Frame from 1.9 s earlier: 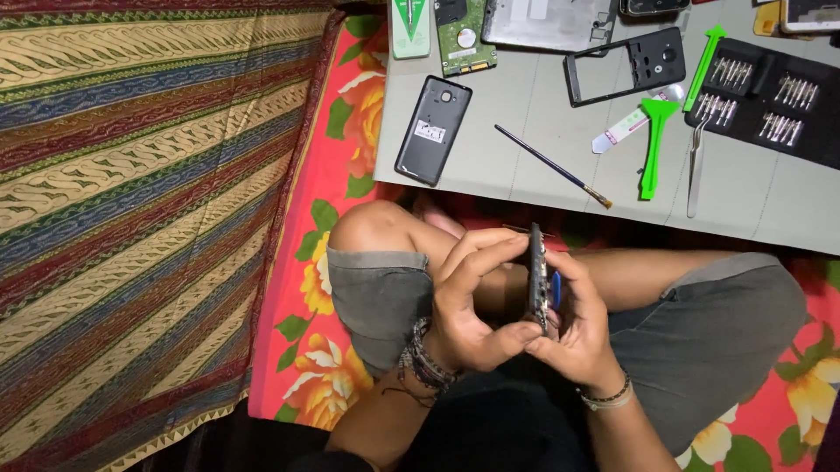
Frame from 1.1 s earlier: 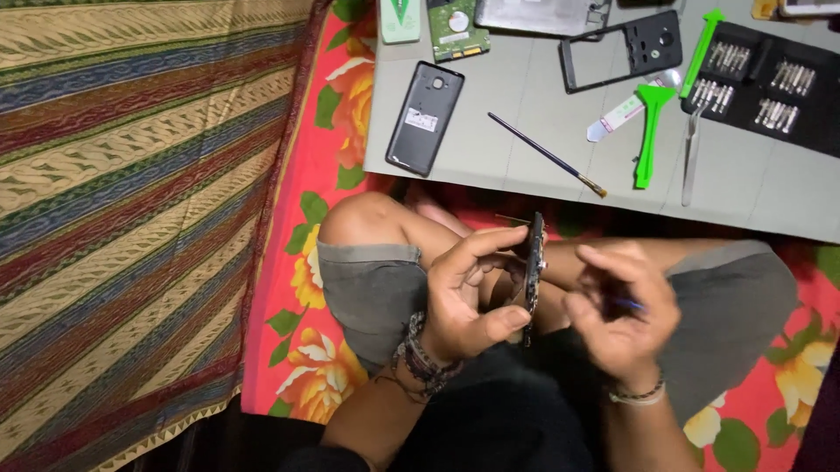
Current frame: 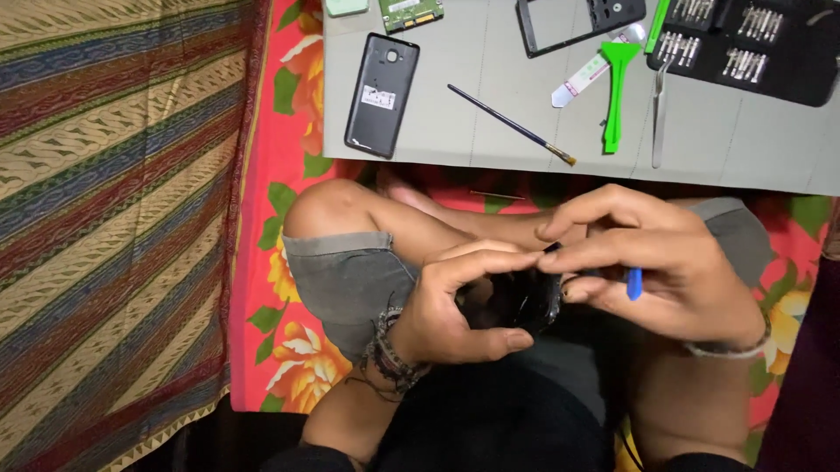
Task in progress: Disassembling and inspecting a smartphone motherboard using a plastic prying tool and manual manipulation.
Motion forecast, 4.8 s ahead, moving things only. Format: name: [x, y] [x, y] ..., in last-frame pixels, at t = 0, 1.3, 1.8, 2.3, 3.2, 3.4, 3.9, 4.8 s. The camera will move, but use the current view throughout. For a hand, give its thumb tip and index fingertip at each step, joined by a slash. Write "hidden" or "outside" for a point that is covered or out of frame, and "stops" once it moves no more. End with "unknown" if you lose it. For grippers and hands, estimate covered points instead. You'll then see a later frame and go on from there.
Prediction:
opened black smartphone: [535, 291] [609, 256] [618, 238] [619, 245] [611, 258] [612, 258] [613, 253] [589, 235]
blue plastic pry tool: [634, 282] [659, 230] [650, 180] [650, 188] [657, 202] [657, 203] [650, 198] [623, 192]
left hand: [522, 341]/[535, 262] [580, 236]/[578, 194] [563, 176]/[567, 205] [539, 171]/[554, 194] [537, 180]/[558, 202] [541, 178]/[562, 203] [539, 176]/[558, 202] [548, 156]/[525, 211]
right hand: [565, 298]/[549, 263] [628, 276]/[601, 193] [672, 207]/[581, 185] [681, 212]/[576, 196] [654, 238]/[576, 209] [658, 236]/[577, 209] [657, 232]/[573, 206] [635, 225]/[561, 183]

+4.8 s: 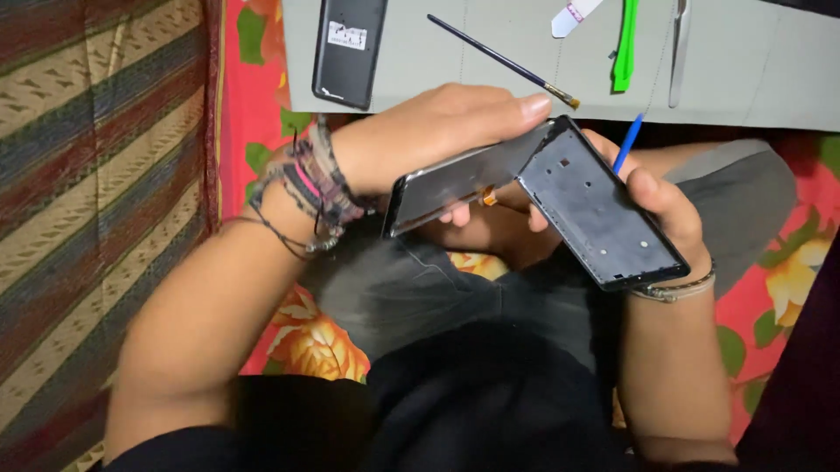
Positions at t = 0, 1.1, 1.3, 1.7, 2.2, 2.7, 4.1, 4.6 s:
opened black smartphone: [584, 199] [600, 201] [607, 211] [627, 219] [662, 248] [675, 264] [586, 214] [547, 208]
blue plastic pry tool: [627, 146] [642, 143] [653, 153] [682, 157] [732, 174] [742, 201] [644, 238] [622, 283]
left hand: [530, 103]/[509, 173] [550, 85]/[523, 158] [557, 106]/[546, 154] [554, 108]/[560, 147] [532, 117]/[559, 168] [546, 133]/[578, 170] [549, 237]/[565, 120] [551, 291]/[512, 165]
right hand: [640, 185]/[556, 138] [663, 177]/[573, 134] [682, 170]/[580, 146] [711, 184]/[596, 166] [759, 221]/[606, 194] [755, 246]/[619, 185] [536, 266]/[639, 148] [522, 280]/[589, 173]

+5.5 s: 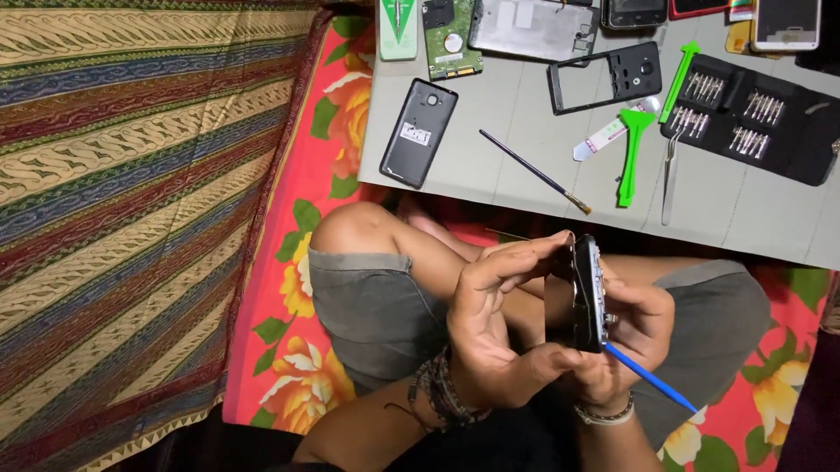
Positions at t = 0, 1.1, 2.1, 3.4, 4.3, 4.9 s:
opened black smartphone: [580, 292] [543, 268] [497, 250] [520, 271] [502, 261] [513, 276]
blue plastic pry tool: [647, 378] [605, 329] [588, 408] [619, 347] [610, 326] [608, 328]
left hand: [582, 351]/[536, 252] [547, 293]/[525, 228] [442, 220]/[517, 192] [521, 281]/[529, 244] [543, 294]/[498, 207] [512, 293]/[500, 199]
right hand: [569, 355]/[616, 291] [535, 332]/[554, 258] [509, 360]/[542, 312] [560, 291]/[574, 280] [528, 308]/[531, 282] [539, 296]/[543, 275]

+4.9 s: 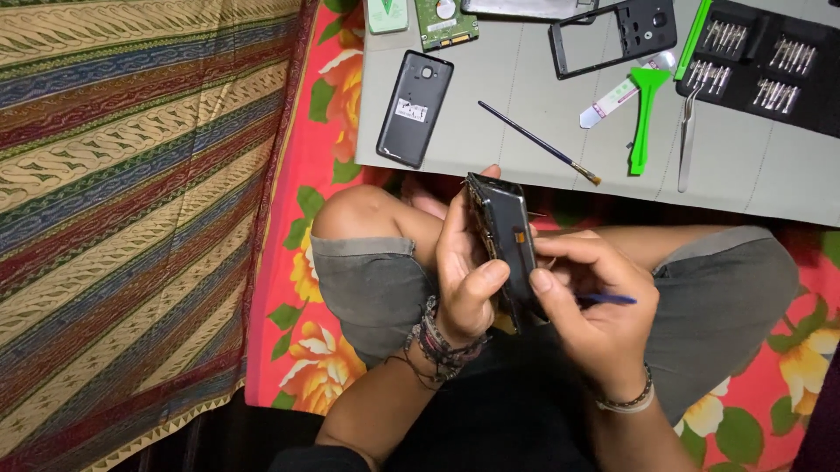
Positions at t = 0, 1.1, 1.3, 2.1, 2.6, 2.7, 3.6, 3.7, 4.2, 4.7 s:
opened black smartphone: [505, 249] [527, 252] [527, 252] [535, 248] [546, 244] [546, 245] [550, 258] stops
blue plastic pry tool: [605, 299] [650, 287] [653, 285] [658, 297] [667, 311] [666, 311] [659, 298] [651, 297] [644, 313] [663, 343]
left hand: [503, 267]/[492, 170] [543, 283]/[510, 178] [543, 281]/[512, 179] [549, 278]/[522, 176] [559, 283]/[527, 168] [563, 283]/[523, 166] [522, 279]/[556, 181] [526, 281]/[562, 187] [537, 285]/[547, 178] [548, 290]/[542, 173]
right hand: [533, 269]/[537, 247] [560, 268]/[567, 249] [560, 268]/[565, 248] [566, 264]/[572, 245] [581, 267]/[585, 244] [583, 268]/[587, 240] [558, 271]/[567, 257] [554, 279]/[559, 264] [552, 268]/[557, 249] [567, 275]/[585, 243]

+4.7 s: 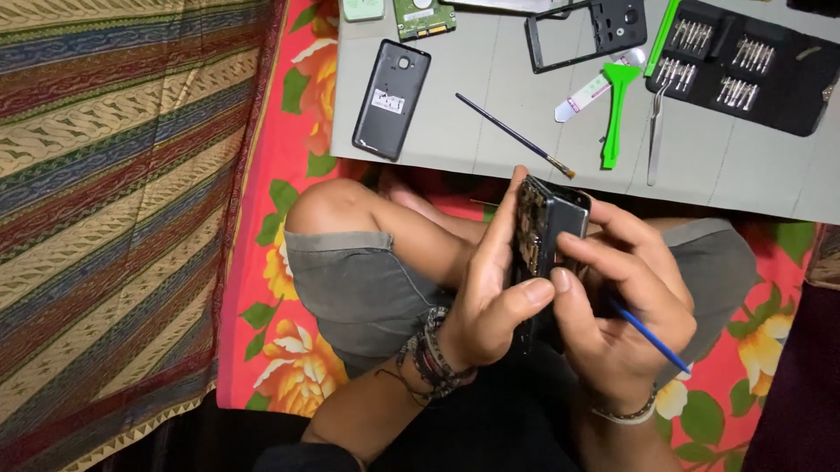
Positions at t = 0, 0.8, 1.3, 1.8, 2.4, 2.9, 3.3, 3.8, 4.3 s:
opened black smartphone: [542, 252] [550, 258] [552, 258] [541, 256] [543, 263] [535, 261] [543, 259] [533, 265] [554, 268]
blue plastic pry tool: [648, 336] [688, 340] [681, 289] [635, 262] [602, 239] [588, 225] [583, 219] [571, 222] [569, 244]
left hand: [537, 286]/[528, 169] [540, 297]/[532, 174] [539, 292]/[533, 176] [534, 291]/[528, 177] [520, 259]/[558, 194] [510, 238]/[558, 235] [530, 260]/[570, 226] [518, 253]/[567, 251] [550, 288]/[556, 197]
right hand: [555, 270]/[571, 238] [579, 281]/[589, 257] [594, 275]/[590, 257] [584, 279]/[573, 257] [579, 265]/[572, 251] [574, 253]/[567, 247] [581, 248]/[574, 237] [574, 247]/[569, 239] [576, 265]/[568, 250]

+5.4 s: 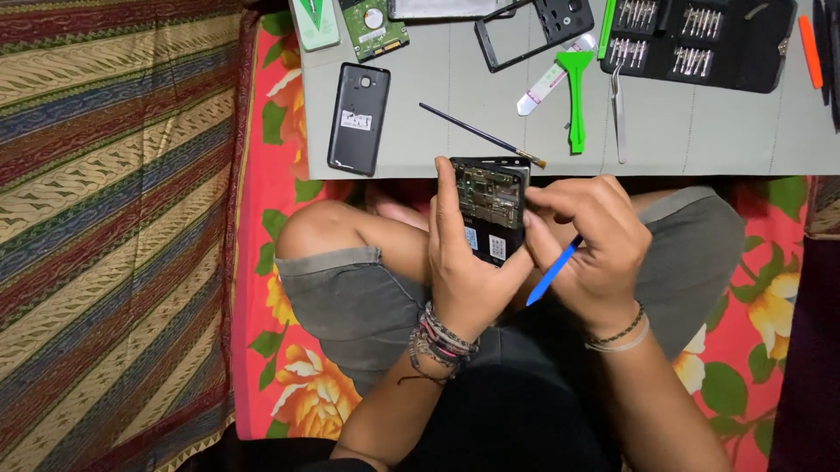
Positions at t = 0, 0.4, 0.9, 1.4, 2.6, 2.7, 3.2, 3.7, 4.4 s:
opened black smartphone: [490, 212] [494, 210] [497, 206] [508, 204] [522, 211] stops
blue plastic pry tool: [554, 271] [564, 284] [567, 266] [594, 246] [602, 252] [601, 253] [603, 260] [611, 258] [603, 259]
left hand: [532, 230]/[441, 161] [536, 232]/[439, 160] [526, 237]/[443, 155] [541, 246]/[453, 149] [541, 261]/[478, 156] [541, 261]/[480, 155] [541, 266]/[479, 154] stops
right hand: [530, 218]/[534, 197] [531, 220]/[532, 208] [529, 212]/[536, 196] [541, 219]/[544, 205] [552, 230]/[567, 220] [551, 230]/[564, 221] [549, 234]/[561, 226] [549, 240]/[565, 231] [543, 242]/[549, 226]

